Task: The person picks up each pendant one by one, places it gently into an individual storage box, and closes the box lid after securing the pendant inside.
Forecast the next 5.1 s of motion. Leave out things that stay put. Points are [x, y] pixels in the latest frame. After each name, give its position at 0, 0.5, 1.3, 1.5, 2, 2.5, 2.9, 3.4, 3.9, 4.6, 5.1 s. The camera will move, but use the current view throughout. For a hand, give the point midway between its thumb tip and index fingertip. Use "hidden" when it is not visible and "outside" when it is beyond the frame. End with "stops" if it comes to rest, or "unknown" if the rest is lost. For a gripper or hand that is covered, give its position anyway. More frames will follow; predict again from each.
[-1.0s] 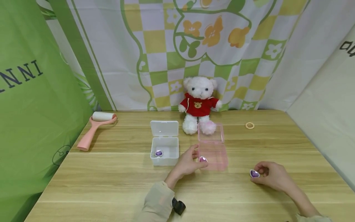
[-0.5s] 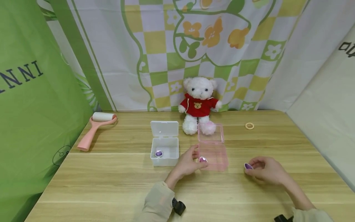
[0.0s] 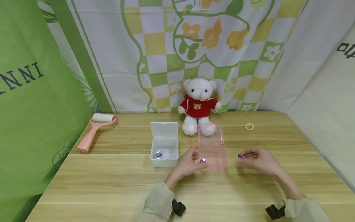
purple heart pendant: [241, 156] [230, 147] [214, 144] [212, 145] [210, 148] [209, 152] [209, 157] [210, 159] stops
left hand: [205, 154] [205, 153] [205, 154] [205, 154] [205, 153] [205, 153] [205, 153] [205, 154] [205, 153] [182, 138] [156, 147]
right hand: [241, 157] [231, 149] [216, 147] [214, 147] [213, 151] [212, 155] [213, 160] [213, 160] [212, 159] [198, 143] [187, 131]

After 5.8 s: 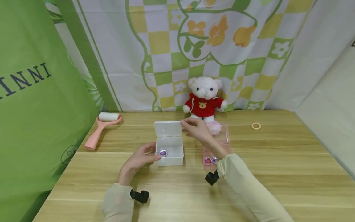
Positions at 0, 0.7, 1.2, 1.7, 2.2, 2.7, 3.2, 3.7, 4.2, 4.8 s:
left hand: [162, 149] [163, 149] [163, 149] [160, 143] [162, 144] [163, 146] [159, 139] [198, 151] [208, 152] [209, 153]
right hand: [184, 122] [183, 132] [183, 145] [183, 149] [183, 151] [183, 150] [188, 144] [222, 133] [232, 130] [228, 126]

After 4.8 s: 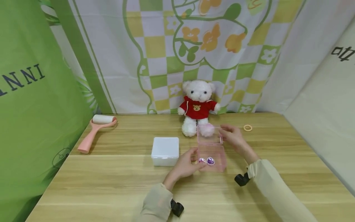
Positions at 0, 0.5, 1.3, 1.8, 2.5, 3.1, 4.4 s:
right hand: [222, 127] [224, 125] [228, 144] [226, 154] [225, 155] [225, 153] [225, 151]

